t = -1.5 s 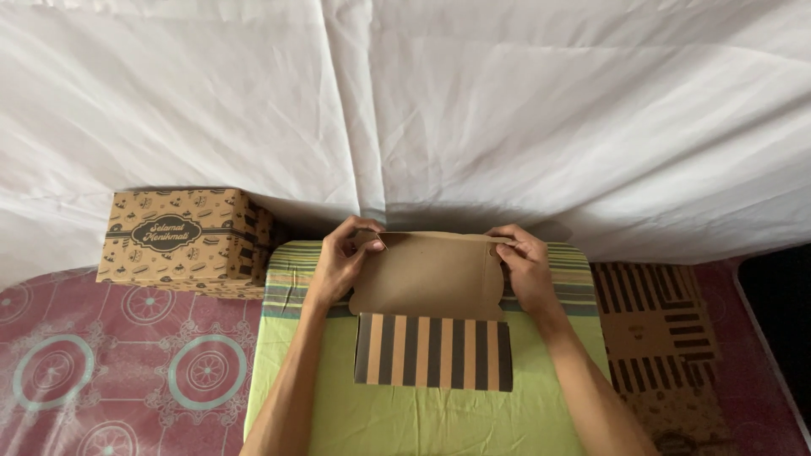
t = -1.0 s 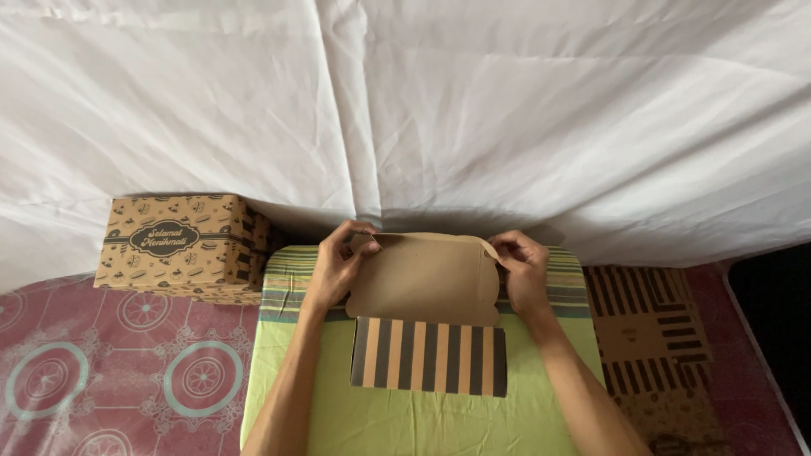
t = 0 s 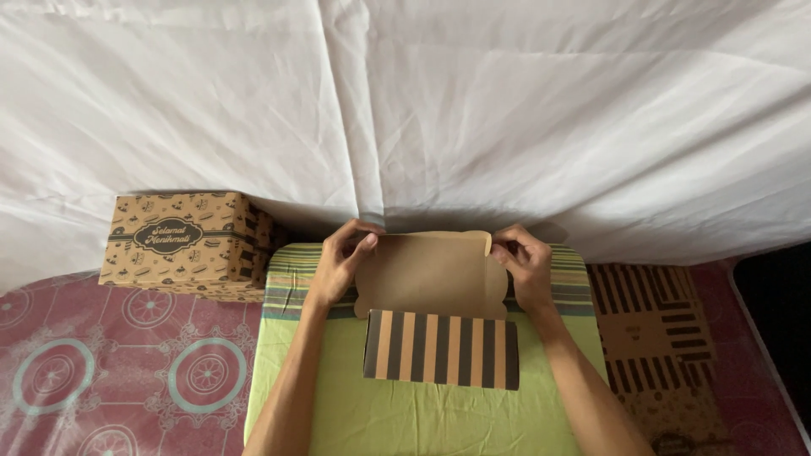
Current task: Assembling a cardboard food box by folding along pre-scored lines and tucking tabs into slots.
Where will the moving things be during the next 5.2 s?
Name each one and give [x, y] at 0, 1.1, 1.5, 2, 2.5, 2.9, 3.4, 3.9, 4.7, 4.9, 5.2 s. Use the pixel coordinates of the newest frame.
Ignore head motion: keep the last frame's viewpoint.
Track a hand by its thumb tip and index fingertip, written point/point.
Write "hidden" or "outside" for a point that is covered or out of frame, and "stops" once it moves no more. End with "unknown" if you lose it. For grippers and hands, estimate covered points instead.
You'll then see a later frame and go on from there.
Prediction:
black-striped cardboard food box: [437, 313] [443, 308] [443, 303] [444, 308] [451, 315] [454, 319] stops
left hand: [375, 238]/[381, 237] [382, 252]/[370, 229] [386, 249]/[380, 233] [386, 240]/[392, 231] [480, 255]/[477, 245] [485, 258]/[477, 246] [480, 264]/[481, 251] [483, 266]/[482, 253] [480, 258]/[479, 260] stops
right hand: [492, 243]/[489, 248] [494, 244]/[502, 232] [488, 246]/[497, 230] [483, 250]/[488, 233] [476, 253]/[478, 240] [493, 247]/[487, 238] [486, 255]/[488, 244] [483, 252]/[487, 242] [485, 248]/[490, 240] [483, 245]/[488, 239] [485, 242]/[490, 236]

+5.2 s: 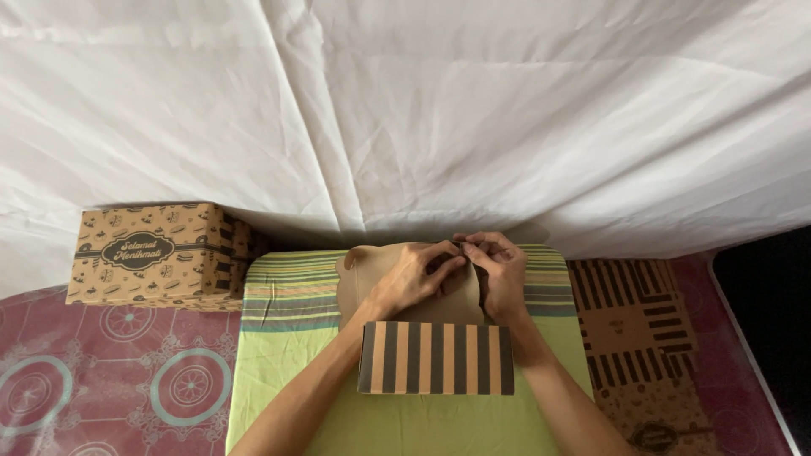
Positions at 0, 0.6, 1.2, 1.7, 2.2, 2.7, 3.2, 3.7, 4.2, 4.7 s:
black-striped cardboard food box: [431, 326] [433, 319] [432, 320] [431, 321] [429, 331] [433, 341] [432, 349] stops
left hand: [460, 260]/[459, 267] [455, 254]/[455, 249] [453, 258]/[457, 251] [457, 261]/[461, 249] [454, 262]/[453, 255] [452, 255]/[455, 251] [453, 253]/[453, 257] stops
right hand: [463, 243]/[469, 237] [464, 237]/[469, 233] [464, 237]/[467, 234] [465, 241]/[463, 236] [463, 248]/[464, 249] [462, 248]/[462, 251] [457, 249]/[457, 252] [457, 253]/[467, 259] [458, 253]/[461, 260] [462, 258]/[455, 245]

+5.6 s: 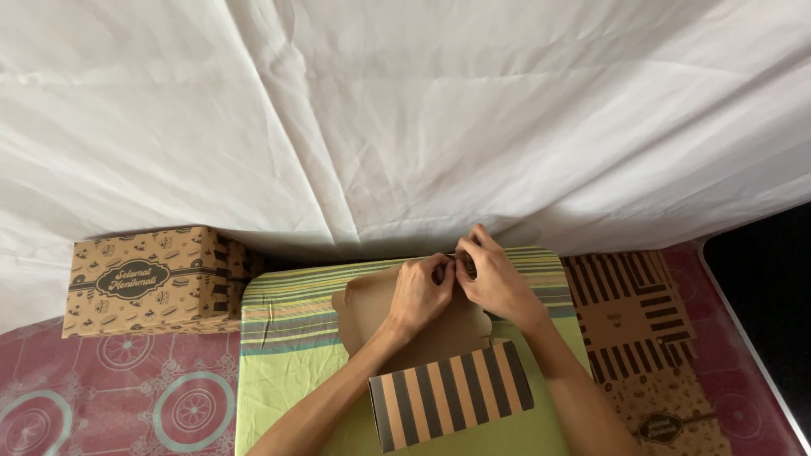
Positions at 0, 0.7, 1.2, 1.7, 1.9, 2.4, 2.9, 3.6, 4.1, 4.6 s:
black-striped cardboard food box: [437, 358] [434, 352] [436, 360] [436, 352] [436, 351] [437, 351] [440, 351] [441, 354] [448, 339] [442, 337]
left hand: [451, 267]/[452, 269] [454, 270]/[453, 271] [455, 273]/[455, 275] [451, 268]/[453, 273] [451, 267]/[453, 272] [455, 268]/[455, 272] [454, 267]/[455, 271] [452, 270]/[448, 277] [391, 253]/[382, 255] [377, 269]/[377, 260]
right hand: [458, 262]/[463, 266] [461, 257]/[463, 263] [460, 265]/[468, 268] [458, 270]/[462, 262] [460, 274]/[464, 264] [463, 272]/[461, 249] [467, 270]/[454, 242] [461, 258]/[451, 241] [487, 257]/[478, 244] [484, 260]/[472, 253]

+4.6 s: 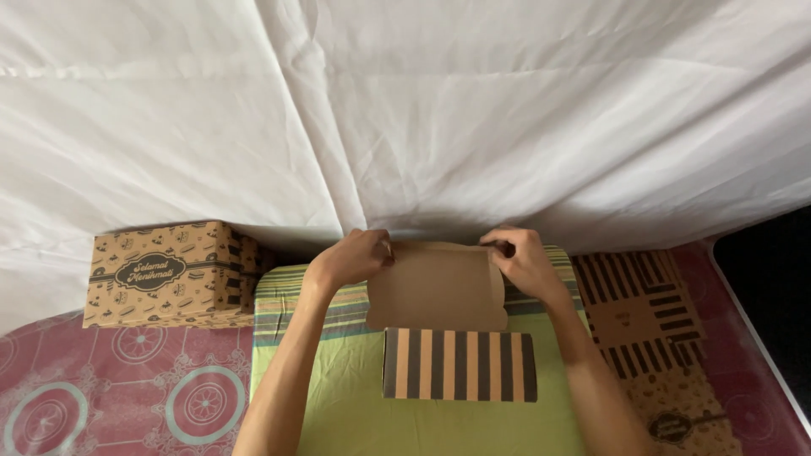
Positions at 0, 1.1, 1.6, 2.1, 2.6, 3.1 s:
left hand: [388, 259]/[388, 251] [391, 247]/[402, 214] [398, 251]/[405, 224] [395, 254]/[405, 220] [402, 255]/[410, 221] [399, 251]/[409, 225]
right hand: [491, 253]/[480, 246] [412, 239]/[405, 250] [410, 240]/[404, 243] [411, 245]/[404, 235] [419, 240]/[411, 239] [418, 242]/[408, 243]

